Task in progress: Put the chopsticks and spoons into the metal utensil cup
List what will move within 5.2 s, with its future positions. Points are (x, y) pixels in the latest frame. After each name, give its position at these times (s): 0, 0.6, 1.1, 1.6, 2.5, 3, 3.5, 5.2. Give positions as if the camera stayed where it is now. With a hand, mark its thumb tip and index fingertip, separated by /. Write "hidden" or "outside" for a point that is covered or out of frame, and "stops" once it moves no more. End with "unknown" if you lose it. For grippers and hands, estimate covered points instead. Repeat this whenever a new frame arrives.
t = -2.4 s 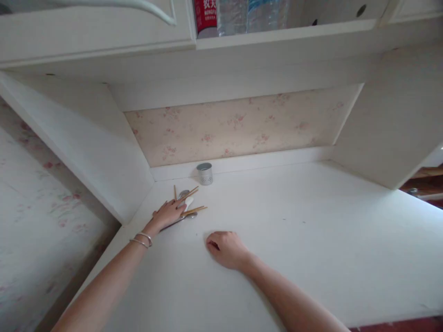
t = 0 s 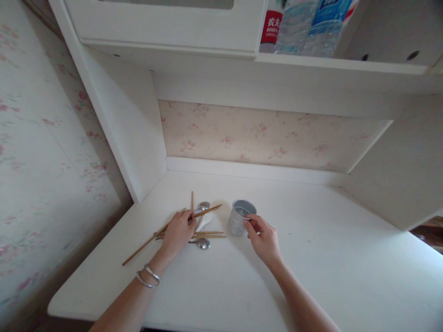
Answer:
wooden chopstick: (192, 203) (194, 207) (201, 191) (239, 173) (243, 193) (247, 193) (245, 192) (247, 196)
left hand: (194, 218)/(196, 217) (193, 215)/(194, 210) (199, 202)/(199, 197) (247, 185)/(244, 180) (245, 196)/(244, 196) (252, 196)/(249, 195) (249, 194)/(248, 196) (253, 229)/(243, 209)
right hand: (246, 222)/(244, 219) (252, 224)/(253, 215) (259, 219)/(260, 214) (260, 216)/(260, 213) (257, 218)/(256, 215) (257, 218)/(255, 215) (257, 218)/(254, 215) (182, 227)/(183, 223)

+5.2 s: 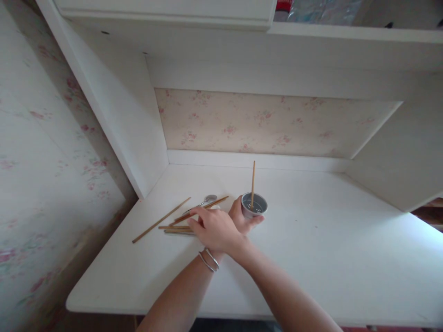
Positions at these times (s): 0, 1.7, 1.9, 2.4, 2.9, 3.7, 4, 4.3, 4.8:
wooden chopstick: (181, 228) (276, 172) (266, 181) (261, 183) (262, 187) stops
wooden chopstick: (186, 231) (186, 231) (186, 231) (186, 231) (186, 231) (186, 231) (217, 227) (222, 217) (272, 169)
left hand: (264, 218)/(252, 199) (268, 221)/(258, 199) (268, 221)/(257, 198) (266, 221)/(256, 198) (266, 221)/(257, 198) (221, 217)/(221, 215) (209, 228)/(205, 229) (212, 218)/(211, 221) (262, 166)/(257, 168)
right hand: (193, 220)/(193, 216) (275, 174)/(270, 174) (266, 181)/(260, 183) (262, 186)/(256, 189) (262, 195)/(258, 188) (253, 220)/(260, 193) stops

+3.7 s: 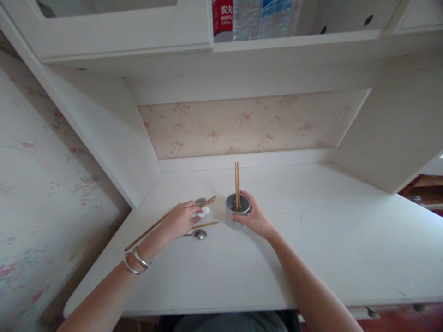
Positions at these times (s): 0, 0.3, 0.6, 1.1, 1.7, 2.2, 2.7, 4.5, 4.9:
wooden chopstick: (197, 226) (193, 227) (196, 218) (227, 169) (232, 185) stops
wooden chopstick: (201, 206) (201, 206) (201, 206) (201, 206) (201, 206) (201, 206) (201, 206) (179, 222) (173, 213)
left hand: (202, 218)/(204, 216) (193, 230)/(191, 232) (195, 220)/(195, 223) (230, 167)/(229, 168) (235, 187)/(235, 190) (237, 190)/(237, 191) (237, 201)/(232, 189) unknown
right hand: (232, 217)/(240, 192) (232, 217)/(240, 192) (232, 216)/(240, 192) (232, 217)/(239, 192) (232, 216)/(239, 192) (232, 217)/(239, 191) (232, 217)/(239, 193) (190, 215)/(188, 216) (187, 208)/(186, 206)

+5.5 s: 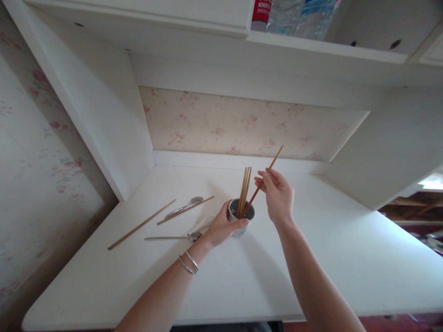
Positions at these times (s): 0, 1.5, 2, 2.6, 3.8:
wooden chopstick: (264, 179) (253, 186) (247, 191) stops
wooden chopstick: (186, 210) (186, 210) (186, 210) (186, 210) (204, 193)
left hand: (248, 223)/(242, 202) (249, 222)/(243, 203) (250, 222)/(243, 202) (253, 227)/(246, 205) (205, 193)/(207, 193)
right hand: (265, 173)/(265, 170) (255, 189)/(250, 192) (248, 195)/(243, 201) (246, 219)/(245, 196) (243, 224)/(245, 199)

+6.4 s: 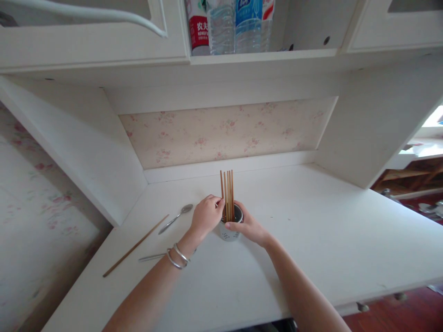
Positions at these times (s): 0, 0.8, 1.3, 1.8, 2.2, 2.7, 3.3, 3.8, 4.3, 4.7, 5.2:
wooden chopstick: (136, 245) (136, 245) (136, 245) (136, 245) (134, 246) (110, 237) (242, 177) (238, 194) (234, 196) stops
left hand: (223, 199)/(222, 206) (226, 210)/(223, 200) (229, 218)/(227, 205) (228, 218)/(228, 209) stops
right hand: (227, 225)/(228, 201) (227, 226)/(228, 201) (247, 201)/(245, 191) (135, 260)/(136, 252) (136, 248)/(136, 250) (117, 241)/(112, 234) (237, 184)/(246, 171) (238, 195)/(237, 198) (235, 197)/(233, 202) (233, 198)/(232, 203) (230, 207)/(231, 196)

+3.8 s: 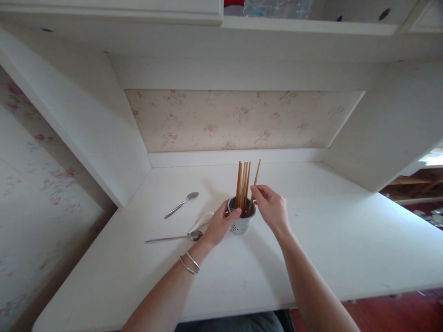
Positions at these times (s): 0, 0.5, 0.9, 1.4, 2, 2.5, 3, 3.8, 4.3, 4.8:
small metal spoon: (182, 204) (182, 204) (182, 204) (182, 204) (182, 204) (183, 200) (224, 179) (235, 201) stops
left hand: (241, 209)/(241, 201) (240, 209)/(240, 200) (240, 208)/(240, 200) (240, 208)/(241, 199) (209, 205)/(210, 209) (186, 202)/(185, 204) (226, 175)/(223, 176) (247, 215)/(242, 199) (250, 218)/(243, 201) (252, 229)/(240, 203)
right hand: (254, 187)/(251, 190) (250, 189)/(246, 194) (247, 190)/(244, 195) (245, 199)/(244, 188) (239, 219)/(240, 197) (239, 220)/(241, 196) (239, 219)/(241, 197) (242, 223)/(241, 196) (255, 205)/(253, 199) (182, 239)/(183, 238)

